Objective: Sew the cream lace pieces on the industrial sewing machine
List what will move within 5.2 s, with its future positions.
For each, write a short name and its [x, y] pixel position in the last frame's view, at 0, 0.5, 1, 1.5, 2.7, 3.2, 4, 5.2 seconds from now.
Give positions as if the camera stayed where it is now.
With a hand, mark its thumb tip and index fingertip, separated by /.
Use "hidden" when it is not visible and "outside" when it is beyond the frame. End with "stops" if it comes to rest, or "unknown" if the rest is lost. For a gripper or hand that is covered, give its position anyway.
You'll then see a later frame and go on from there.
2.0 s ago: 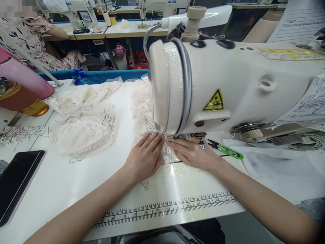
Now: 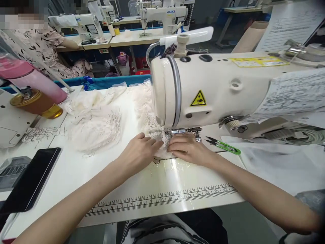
cream lace piece: [160, 146] [161, 146] [161, 148] [163, 147] [162, 146] [161, 143] [160, 139] [157, 137]
left hand: [150, 148]/[157, 148] [157, 148]/[167, 141] [152, 150]/[166, 141] [154, 152]/[166, 139] [155, 149]/[166, 141] [156, 153]/[163, 140] [163, 152]/[166, 139] [159, 145]/[162, 146]
right hand: [171, 150]/[168, 154] [171, 147]/[166, 149] [169, 146]/[166, 150] [172, 145]/[167, 147] [172, 145]/[165, 146] [170, 146]/[167, 149] [173, 144]/[169, 144] [173, 143]/[166, 143]

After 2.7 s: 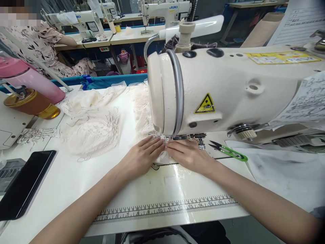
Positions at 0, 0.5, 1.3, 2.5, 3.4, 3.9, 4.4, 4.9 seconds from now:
cream lace piece: [161, 150] [161, 148] [160, 143] [157, 141] [157, 143] [158, 146] [157, 144] [157, 144]
left hand: [155, 154]/[166, 145] [156, 158]/[164, 144] [163, 157]/[166, 142] [158, 149]/[162, 150] [158, 156]/[163, 155] [158, 159]/[166, 145] [160, 160]/[167, 144] [163, 160]/[168, 145]
right hand: [173, 150]/[166, 150] [170, 151]/[167, 154] [174, 149]/[169, 149] [174, 148]/[167, 147] [169, 161]/[166, 165] [166, 162]/[164, 164] [169, 158]/[166, 162] [174, 154]/[169, 155]

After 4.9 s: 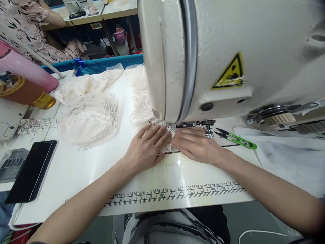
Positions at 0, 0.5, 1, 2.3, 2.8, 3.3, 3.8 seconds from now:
cream lace piece: [158, 132] [158, 130] [154, 126] [150, 121] [150, 120] [150, 118] [147, 117]
left hand: [165, 148]/[171, 133] [165, 149]/[171, 132] [161, 143]/[165, 138] [164, 143]/[169, 132] [165, 142]/[169, 130] [163, 141]/[166, 126] [163, 141]/[166, 127]
right hand: [176, 143]/[172, 144] [177, 139]/[173, 139] [175, 140]/[168, 142] [176, 132]/[171, 131] [178, 131]/[172, 126] [173, 136]/[169, 130] [173, 137]/[168, 130]

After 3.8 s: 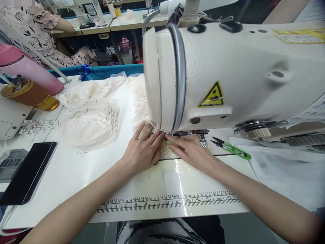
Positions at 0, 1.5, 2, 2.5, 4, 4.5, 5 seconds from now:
cream lace piece: [90, 126] [88, 127] [35, 130] outside [160, 170] [166, 168] [163, 164]
left hand: [161, 147]/[164, 133] [99, 131]/[94, 134] outside outside [152, 142]/[141, 147] [170, 154]/[171, 140] [167, 149]/[168, 136]
right hand: [171, 143]/[166, 136] [182, 137]/[175, 133] unknown

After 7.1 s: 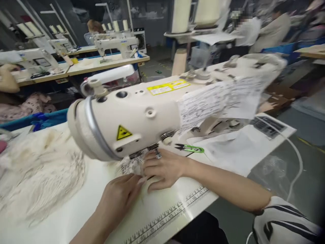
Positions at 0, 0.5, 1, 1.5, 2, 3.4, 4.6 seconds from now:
cream lace piece: [134, 171] [136, 173] [132, 170] [135, 169] [136, 169] [132, 168] [129, 163]
left hand: [140, 180]/[140, 188] [136, 183]/[140, 182] [133, 180]/[138, 176] [134, 180]/[138, 171] [136, 178]/[139, 166] [131, 178]/[136, 163] [132, 175]/[139, 164]
right hand: [145, 184]/[147, 176] [147, 186]/[141, 172] [146, 176]/[142, 177] [145, 177]/[142, 177] [146, 167]/[143, 167] [142, 168]/[139, 170] [145, 159]/[140, 159]

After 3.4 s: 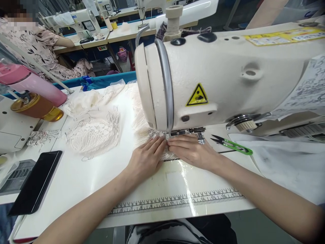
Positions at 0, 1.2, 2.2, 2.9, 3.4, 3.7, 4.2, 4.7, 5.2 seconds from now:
cream lace piece: [162, 144] [160, 139] [161, 143] [163, 145] [163, 142] [161, 140] [157, 138] stops
right hand: [174, 148]/[170, 149] [178, 141]/[172, 138] [171, 147]/[167, 149] [174, 145]/[170, 147] [176, 143]/[169, 145] [177, 141]/[172, 142] [178, 141]/[171, 139] [173, 144]/[166, 144] [173, 144]/[167, 145]

